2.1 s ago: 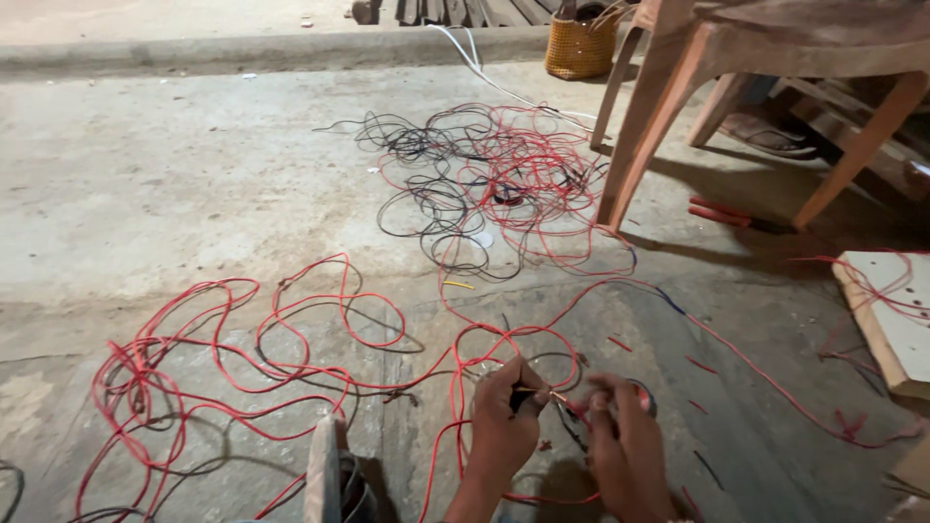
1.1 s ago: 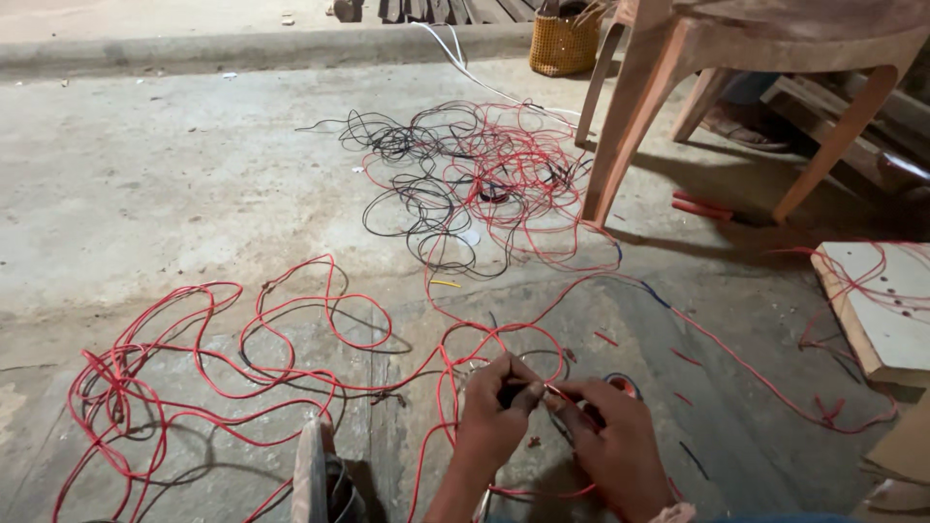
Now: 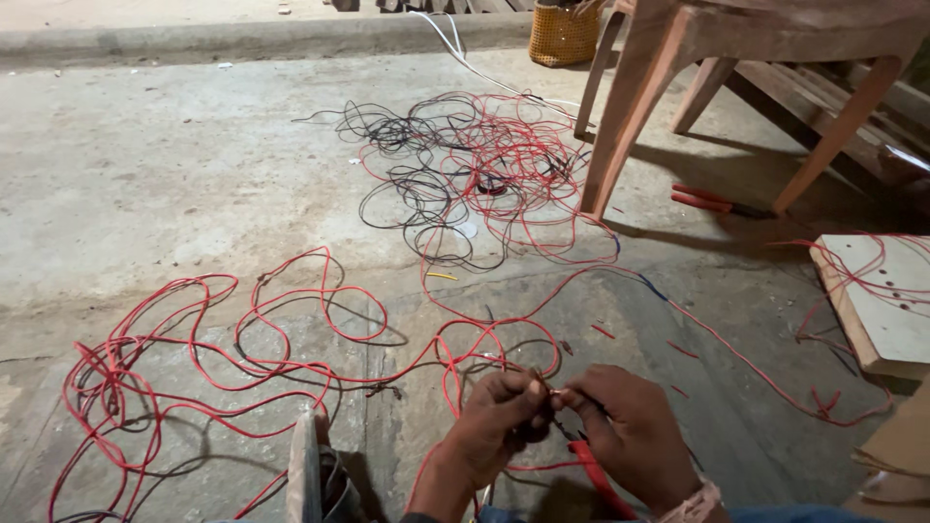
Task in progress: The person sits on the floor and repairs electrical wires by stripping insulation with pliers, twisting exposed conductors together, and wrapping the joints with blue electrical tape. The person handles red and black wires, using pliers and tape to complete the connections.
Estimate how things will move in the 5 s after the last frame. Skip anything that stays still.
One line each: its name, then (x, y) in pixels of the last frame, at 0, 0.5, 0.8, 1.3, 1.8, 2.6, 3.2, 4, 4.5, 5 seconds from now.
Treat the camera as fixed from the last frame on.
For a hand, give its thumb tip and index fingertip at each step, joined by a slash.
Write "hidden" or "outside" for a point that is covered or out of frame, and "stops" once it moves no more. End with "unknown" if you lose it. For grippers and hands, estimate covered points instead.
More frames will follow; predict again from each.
red electrical wire: (554, 391) (551, 415) (557, 403) (554, 397) (556, 401) (555, 395) (551, 385) (562, 390) (570, 395) (571, 395)
left hand: (536, 382)/(547, 403) (546, 421)/(536, 423) (555, 420)/(544, 407) (545, 409)/(540, 400) (568, 422)/(538, 413) (549, 391)/(547, 385) (537, 382)/(533, 380) (548, 393)/(547, 390) (549, 408)/(560, 393) (554, 384)/(568, 400)
right hand: (569, 398)/(569, 395) (559, 421)/(568, 420) (567, 405)/(571, 404) (564, 398)/(566, 400) (572, 400)/(574, 400) (578, 396)/(581, 390) (754, 94)/(699, 100) (570, 402)/(567, 386) (584, 396)/(581, 406) (584, 388)/(580, 403)

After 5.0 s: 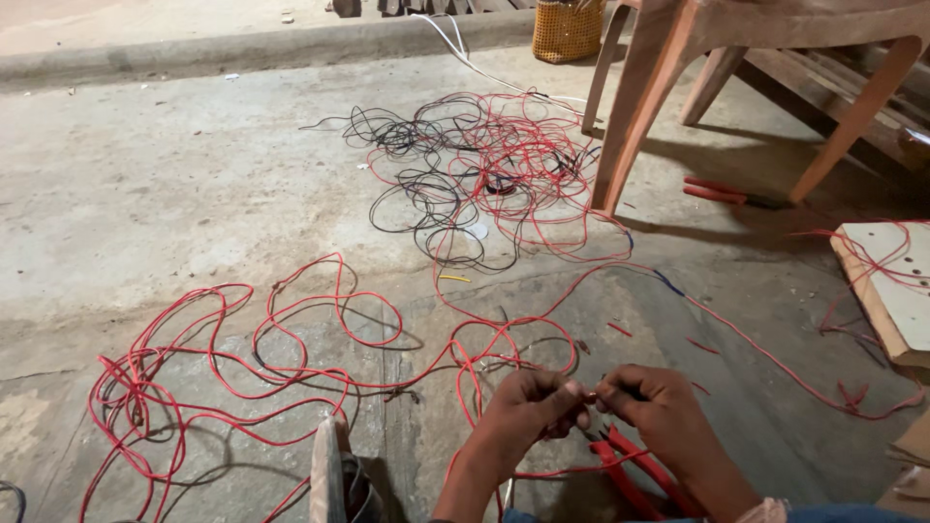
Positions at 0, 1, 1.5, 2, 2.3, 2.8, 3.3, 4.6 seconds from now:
red electrical wire: (590, 397) (586, 389) (571, 398) (591, 386) (570, 380) (581, 385) (602, 390) (604, 396)
left hand: (573, 386)/(588, 402) (587, 399)/(566, 427) (560, 386)/(567, 418) (576, 385)/(570, 383) (571, 376)/(564, 378) (577, 384)/(570, 389) (586, 406)/(590, 391) (584, 411)/(588, 397)
right hand: (603, 389)/(600, 405) (596, 393)/(597, 390) (583, 398)/(584, 395) (597, 391)/(588, 393) (588, 388)/(576, 383) (596, 385)/(597, 385) (610, 385)/(616, 408) (611, 387)/(629, 409)

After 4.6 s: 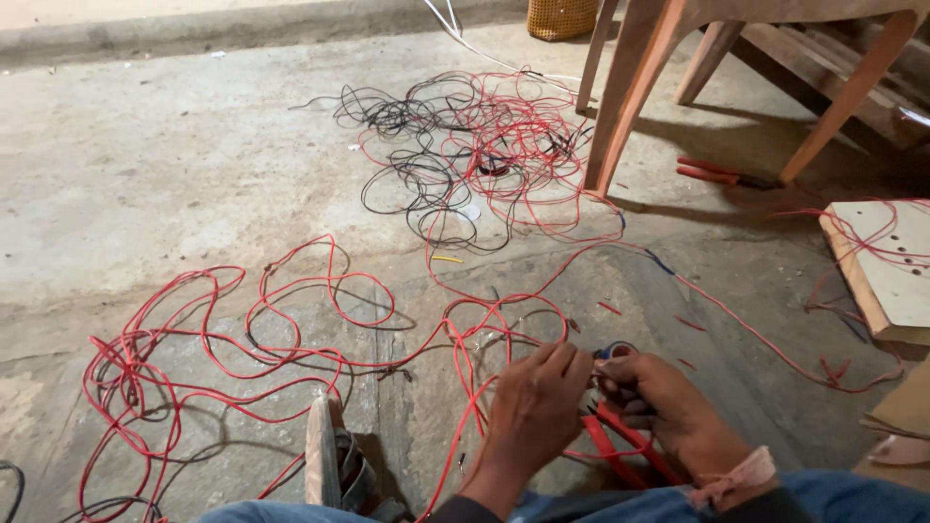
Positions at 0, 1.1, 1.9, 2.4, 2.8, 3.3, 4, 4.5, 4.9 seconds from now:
red electrical wire: (594, 372) (552, 394) (578, 380) (571, 378) (567, 388) (548, 361) (505, 314) (564, 363) (584, 366)
blue electrical tape roll: (620, 354) (620, 354) (620, 354) (620, 354) (620, 354) (618, 359) (631, 331) (558, 373) (555, 371)
left hand: (574, 387)/(578, 373) (546, 392)/(540, 417) (555, 369)/(554, 372) (560, 370)/(559, 412) (540, 399)/(546, 395) (516, 364)/(515, 383) (483, 333)/(482, 337) (535, 363)/(535, 362) (543, 383)/(551, 351)
right hand: (602, 364)/(619, 385) (565, 394)/(563, 396) (585, 361)/(602, 394) (583, 371)/(591, 385) (579, 379)/(597, 406) (604, 379)/(611, 360) (635, 342)/(625, 349) (566, 382)/(544, 392) (556, 396)/(544, 388)

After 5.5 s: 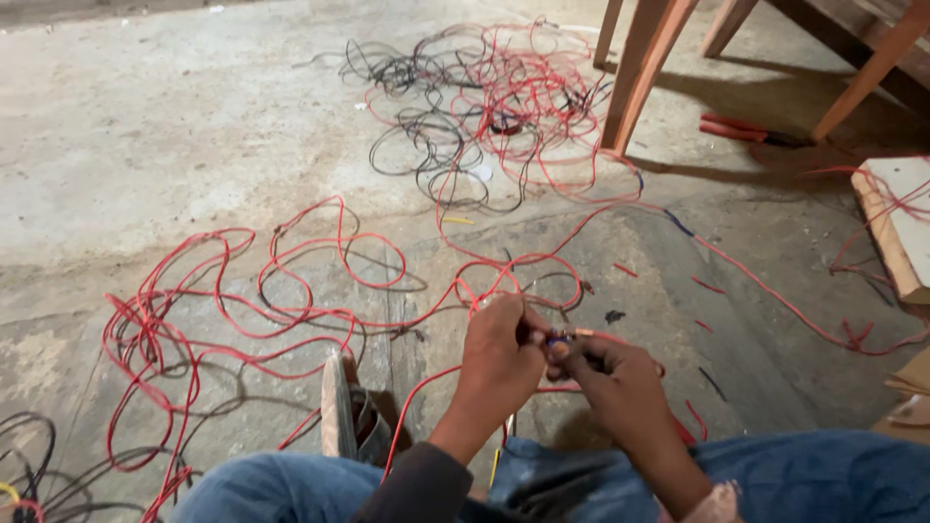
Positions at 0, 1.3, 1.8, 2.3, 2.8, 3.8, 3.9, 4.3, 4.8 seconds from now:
red electrical wire: (583, 333) (578, 305) (556, 324) (577, 331) (584, 315) (582, 322) (575, 328) (596, 348) (591, 319)
blue electrical tape roll: (557, 349) (558, 341) (572, 348) (579, 366) (583, 346) (587, 357) (598, 356) (609, 374) (597, 352)
left hand: (536, 337)/(540, 330) (534, 317)/(527, 316) (516, 327)/(519, 315) (555, 360)/(557, 331) (556, 323)/(542, 317) (563, 335)/(549, 331) (563, 345)/(553, 335) (583, 364)/(574, 355) (562, 333)/(564, 324)
right hand: (565, 352)/(557, 363) (546, 366)/(572, 319) (598, 343)/(579, 350) (563, 392)/(580, 347) (587, 342)/(583, 345) (595, 350)/(600, 355) (602, 353)/(602, 361) (597, 401)/(596, 376) (598, 351)/(613, 334)

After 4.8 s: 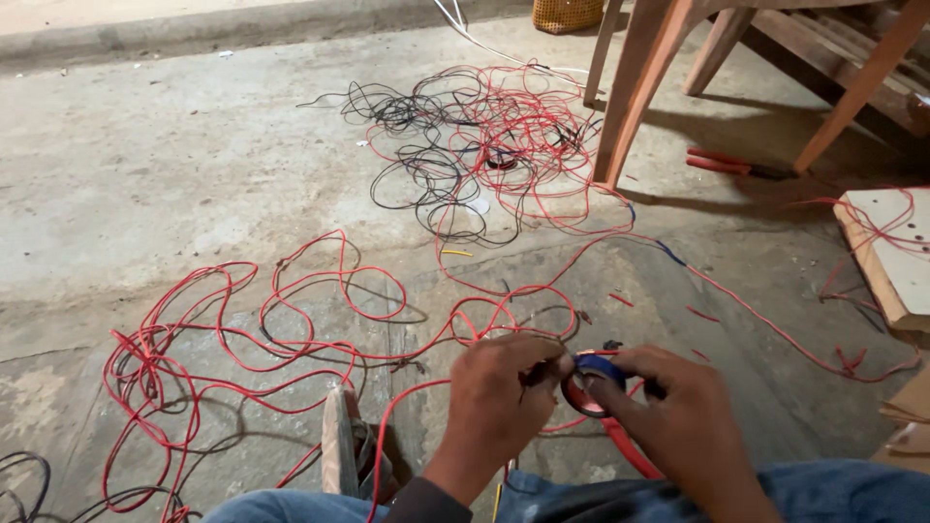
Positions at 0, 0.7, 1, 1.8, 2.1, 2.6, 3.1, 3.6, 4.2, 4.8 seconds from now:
red electrical wire: (586, 353) (576, 366) (586, 357) (577, 361) (585, 351) (603, 396) (575, 361) (598, 387) (595, 381) (579, 377)
blue electrical tape roll: (593, 385) (591, 392) (589, 389) (589, 382) (595, 381) (607, 354) (601, 386) (593, 366) (592, 377) (552, 350)
left hand: (558, 368)/(560, 358) (552, 375)/(554, 364) (550, 374)/(561, 357) (546, 374)/(554, 363) (564, 357)/(558, 346) (591, 395)/(585, 387) (552, 356)/(553, 348) (577, 385)/(569, 378) (563, 381)/(563, 389) (575, 343)/(561, 369)
right hand: (594, 384)/(608, 367) (588, 397)/(609, 373) (598, 391)/(628, 375) (573, 408)/(582, 394) (605, 371)/(633, 360) (629, 397)/(609, 357) (603, 381)/(633, 375) (598, 416)/(588, 362) (615, 378)/(592, 367) (594, 390)/(592, 384)

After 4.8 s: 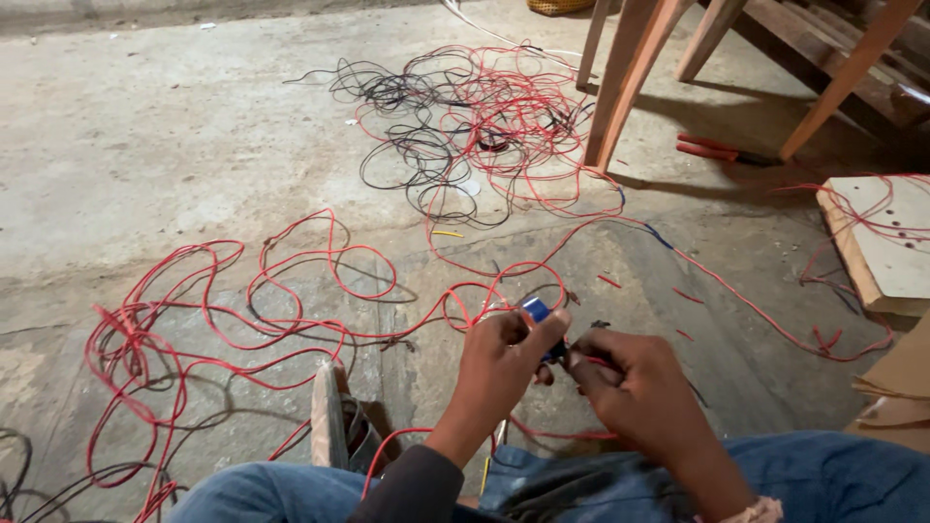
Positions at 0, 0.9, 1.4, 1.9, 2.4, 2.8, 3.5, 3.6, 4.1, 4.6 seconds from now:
blue electrical tape roll: (541, 328) (569, 330) (568, 384) (578, 363) (540, 332) (572, 383) (560, 389) (559, 396) (537, 327) (546, 355)
left hand: (563, 321)/(549, 347) (577, 347)/(567, 332) (550, 343)/(529, 350) (587, 401)/(570, 333) (553, 317)/(544, 352) (552, 318)/(561, 340) (554, 340)/(541, 355) (556, 345)/(544, 344) (566, 313)/(561, 344) (560, 320)/(542, 322)
right hand: (581, 368)/(579, 362) (597, 360)/(583, 355) (583, 364)/(583, 357) (594, 362)/(586, 335) (582, 368)/(587, 359) (588, 360)/(584, 345) (579, 367)/(575, 349) (581, 364)/(575, 345) (577, 361)/(572, 364) (586, 372)/(584, 358)

